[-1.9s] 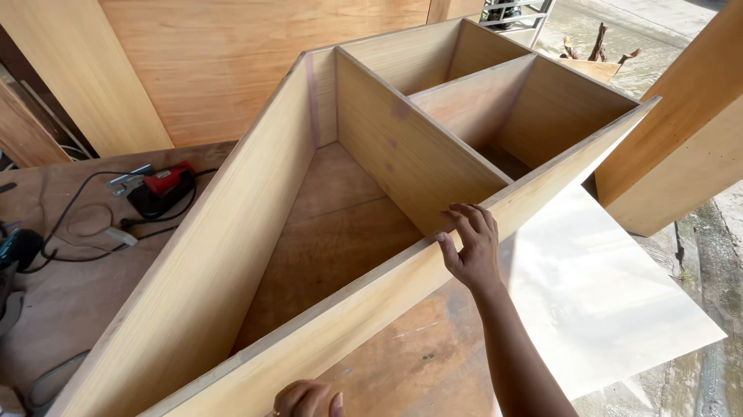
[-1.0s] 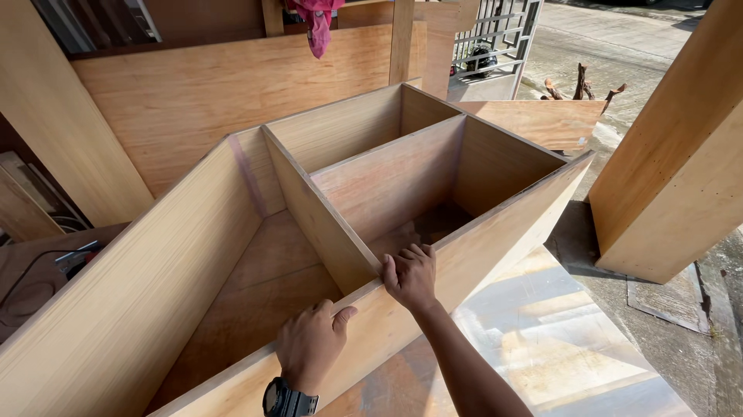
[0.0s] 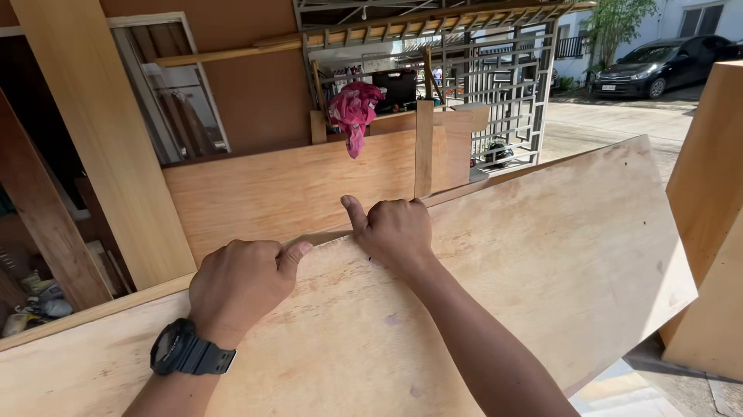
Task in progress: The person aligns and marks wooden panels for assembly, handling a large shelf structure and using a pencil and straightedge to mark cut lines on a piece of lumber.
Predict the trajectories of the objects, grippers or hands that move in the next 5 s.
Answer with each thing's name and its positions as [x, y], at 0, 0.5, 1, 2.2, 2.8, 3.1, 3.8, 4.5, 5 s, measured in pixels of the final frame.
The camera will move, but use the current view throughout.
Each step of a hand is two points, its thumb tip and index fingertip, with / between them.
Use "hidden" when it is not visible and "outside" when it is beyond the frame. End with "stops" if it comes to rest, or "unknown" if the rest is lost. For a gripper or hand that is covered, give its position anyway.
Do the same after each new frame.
large plywood shelf unit with a slanted side: [371, 301] [333, 234] [334, 218] [329, 232] [344, 239] [345, 238] [318, 277] [306, 265] [313, 279]
left hand: [302, 250]/[276, 286] [256, 164]/[236, 204] [247, 145]/[227, 190] [334, 271]/[326, 238] [350, 294]/[363, 267] [366, 297]/[377, 271] [271, 216]/[284, 192] [273, 203]/[266, 167] [341, 365]/[343, 341]
right hand: [349, 210]/[379, 247] [360, 333]/[366, 270] [364, 386]/[342, 316] [345, 322]/[370, 289] [329, 311]/[334, 286] [328, 319]/[331, 286] [323, 301]/[317, 275] [305, 272]/[300, 249] [353, 350]/[339, 333]

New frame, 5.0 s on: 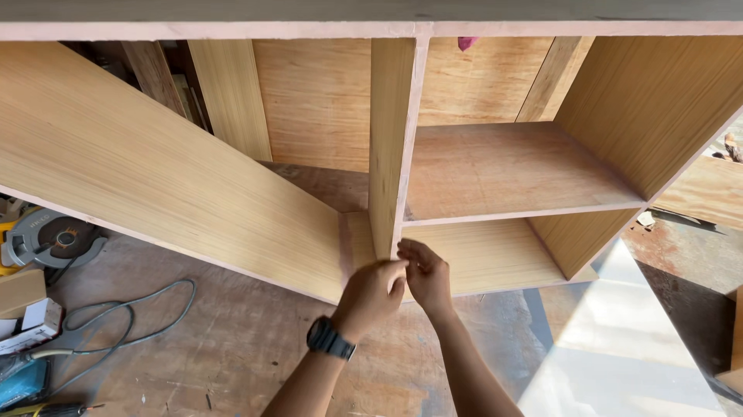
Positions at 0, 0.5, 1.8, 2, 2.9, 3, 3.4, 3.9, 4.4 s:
right hand: [413, 268]/[404, 248] outside [392, 407]/[376, 405] outside outside outside outside outside [462, 346]/[455, 339]

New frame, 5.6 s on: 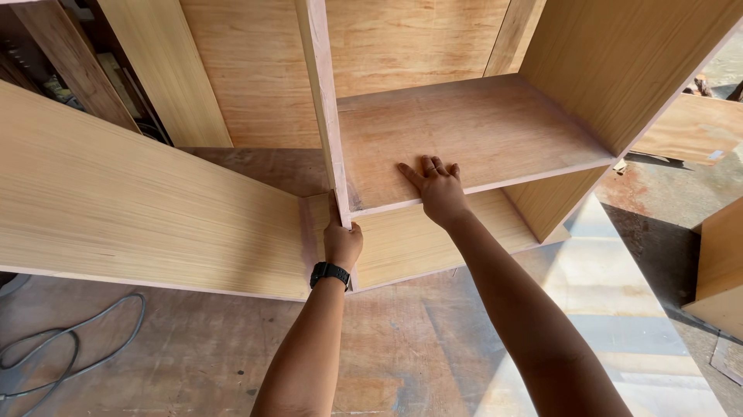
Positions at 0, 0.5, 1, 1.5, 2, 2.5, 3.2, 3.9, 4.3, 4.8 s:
large plywood shelf unit with a slanted side: [342, 162] [338, 178] [367, 289] [392, 284] [376, 223] [366, 238] [387, 161] [390, 176] [397, 186] [385, 195]
left hand: [356, 225]/[330, 191] [347, 257]/[337, 241] [359, 392]/[342, 331] [389, 383]/[365, 325] [386, 342]/[364, 292] [356, 374]/[346, 315] [376, 263]/[369, 227] [375, 225]/[372, 206] [377, 223]/[372, 203] [341, 243]/[326, 262]
right hand: [428, 194]/[394, 164] [436, 245]/[407, 205] [505, 385]/[452, 330] [546, 366]/[480, 302] [470, 246]/[476, 224] [455, 279]/[472, 262] [448, 160]/[467, 142] [431, 164]/[444, 149] [430, 169]/[444, 152] [368, 282]/[381, 260]

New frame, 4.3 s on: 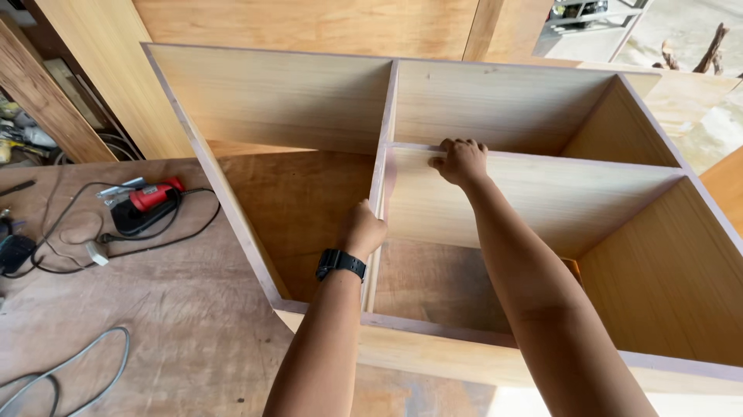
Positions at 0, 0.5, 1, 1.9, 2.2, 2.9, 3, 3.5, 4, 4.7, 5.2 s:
large plywood shelf unit with a slanted side: [389, 185] [388, 191] [392, 197] [391, 212] [400, 222] [404, 246] [411, 250] stops
left hand: [372, 226]/[364, 205] [340, 256]/[325, 276] [359, 264]/[341, 279] [364, 298]/[353, 312] [388, 324]/[370, 341] outside outside outside outside outside outside
right hand: [422, 165]/[433, 145] [371, 294]/[382, 269] [390, 297]/[404, 279] [394, 329]/[420, 322] [416, 353]/[442, 344] outside [517, 405]/[499, 393] outside outside/[378, 408] outside outside

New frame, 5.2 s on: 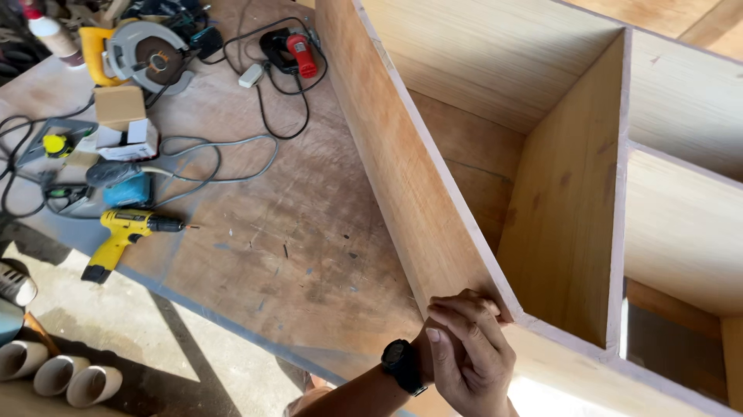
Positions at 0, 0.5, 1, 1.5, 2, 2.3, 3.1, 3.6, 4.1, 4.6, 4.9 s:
large plywood shelf unit with a slanted side: [586, 203] [586, 203] [586, 203] [586, 203] [586, 203] [586, 203] [586, 203] [586, 154] [568, 118] [555, 104] [549, 108]
left hand: [465, 304]/[474, 318] [501, 340]/[504, 347] [481, 318]/[482, 321] [458, 264]/[473, 251] [479, 284]/[503, 255] [480, 283]/[504, 253] [512, 338]/[518, 322] [507, 250]/[488, 265] [475, 118]/[460, 140] [728, 335]/outside outside/[727, 352]
right hand: [436, 328]/[431, 315] [452, 327]/[448, 318] [494, 269]/[505, 265] [490, 267]/[499, 265] [485, 285]/[498, 265] [486, 283]/[500, 263] [683, 404]/[661, 387] [665, 338]/[637, 346] [593, 245]/[607, 240] outside [724, 356]/[729, 345]

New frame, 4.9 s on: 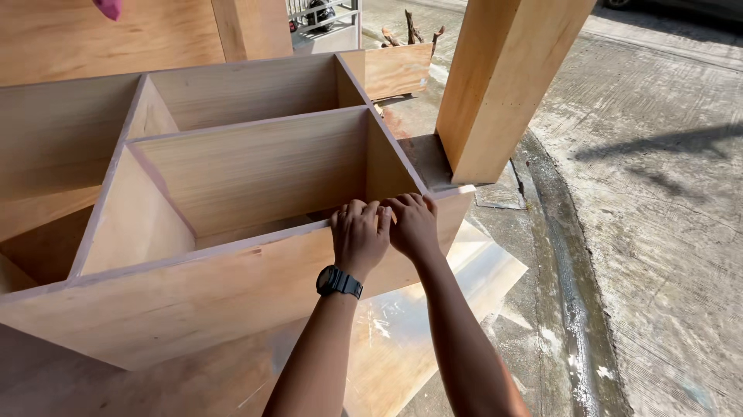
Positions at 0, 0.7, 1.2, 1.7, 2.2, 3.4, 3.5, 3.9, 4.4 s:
large plywood shelf unit with a slanted side: [151, 197] [104, 242] [78, 274] [113, 255] [141, 266] [51, 245] [54, 244] [54, 244] [60, 261]
left hand: [389, 211]/[381, 214] [221, 398]/[265, 404] outside outside outside outside outside [383, 386]/[360, 355] [361, 337]/[344, 334]
right hand: [386, 215]/[384, 207] outside [309, 327]/[305, 276] [316, 227]/[351, 237] [339, 245]/[378, 261] outside/[173, 409] [247, 358]/[248, 343] [290, 201]/[290, 206] [204, 194]/[228, 213]

